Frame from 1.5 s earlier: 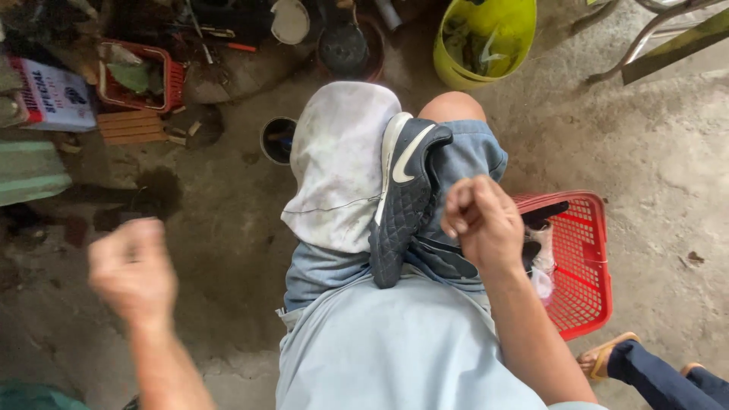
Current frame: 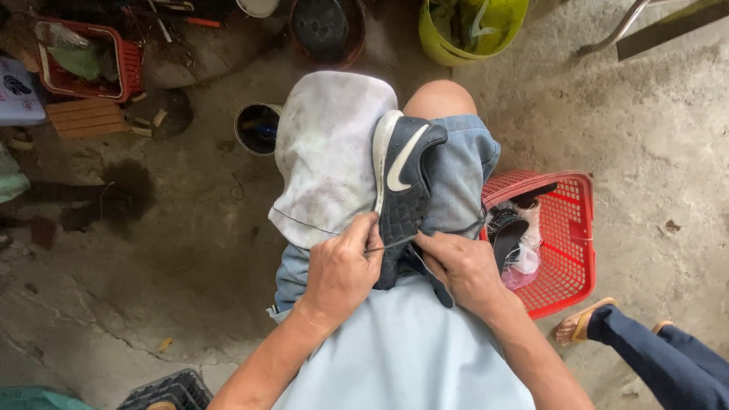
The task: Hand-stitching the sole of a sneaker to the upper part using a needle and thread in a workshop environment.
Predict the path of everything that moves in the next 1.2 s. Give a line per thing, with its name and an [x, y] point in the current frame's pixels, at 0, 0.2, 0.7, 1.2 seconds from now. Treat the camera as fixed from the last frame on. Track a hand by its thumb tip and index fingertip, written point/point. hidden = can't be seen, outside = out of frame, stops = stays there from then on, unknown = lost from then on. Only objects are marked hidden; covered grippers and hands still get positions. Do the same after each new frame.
dark stitching thread: [393, 244] [392, 239] [311, 246] [335, 206]
left hand: [372, 228]/[377, 220] [372, 225]/[378, 218] [377, 245]/[381, 218] [284, 239]/[286, 214]
right hand: [426, 248]/[410, 238] [431, 247]/[417, 235] [392, 246]/[394, 214] [391, 236]/[398, 221]

